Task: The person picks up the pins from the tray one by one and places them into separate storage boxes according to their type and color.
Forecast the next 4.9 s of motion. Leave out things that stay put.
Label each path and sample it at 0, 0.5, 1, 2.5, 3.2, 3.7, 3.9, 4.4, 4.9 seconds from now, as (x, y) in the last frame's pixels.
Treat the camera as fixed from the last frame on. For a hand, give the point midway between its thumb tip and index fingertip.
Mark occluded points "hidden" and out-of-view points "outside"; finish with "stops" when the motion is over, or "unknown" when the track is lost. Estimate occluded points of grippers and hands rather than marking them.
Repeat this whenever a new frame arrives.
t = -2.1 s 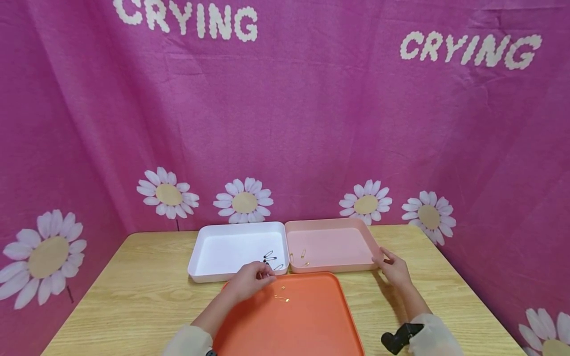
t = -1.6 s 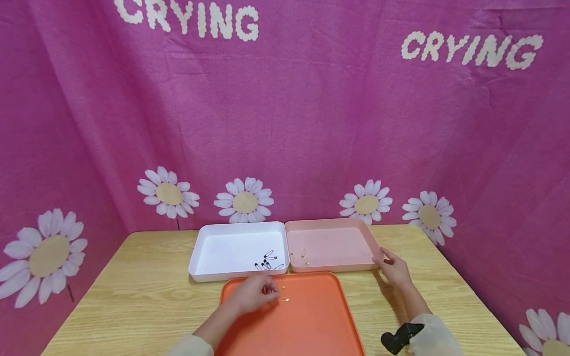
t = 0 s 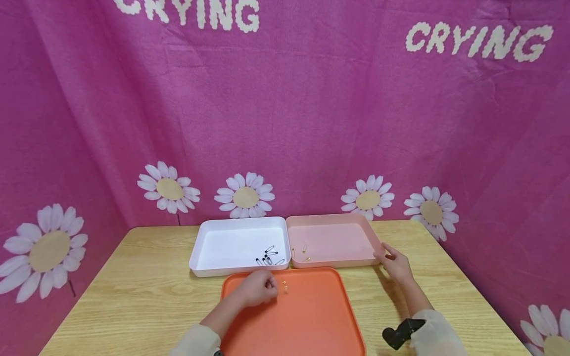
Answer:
gold safety pin: (282, 291) (284, 274) (288, 264) (295, 244) (301, 239) (304, 237) (304, 240) hidden hidden
left hand: (279, 287) (280, 273) (283, 262) (291, 244) (296, 240) (299, 239) (301, 238) (299, 243) (294, 246)

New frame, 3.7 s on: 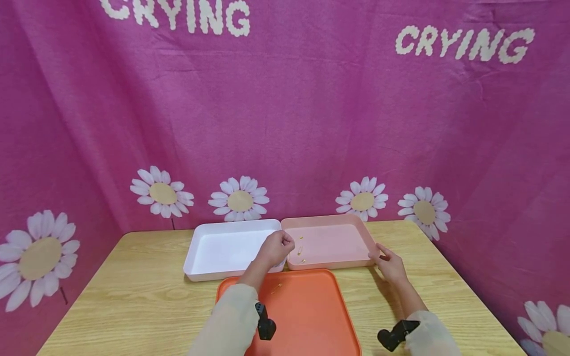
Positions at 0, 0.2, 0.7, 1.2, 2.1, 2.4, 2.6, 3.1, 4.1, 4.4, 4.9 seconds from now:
gold safety pin: (276, 288) (276, 288) (276, 288) (276, 288) (276, 288) (276, 288) (276, 288) (278, 289) (279, 290) (279, 285) (283, 275)
left hand: (294, 242) (296, 241) (294, 246) (288, 249) (276, 264) (276, 275) (276, 283) (276, 288) (273, 290) (275, 281) (278, 272)

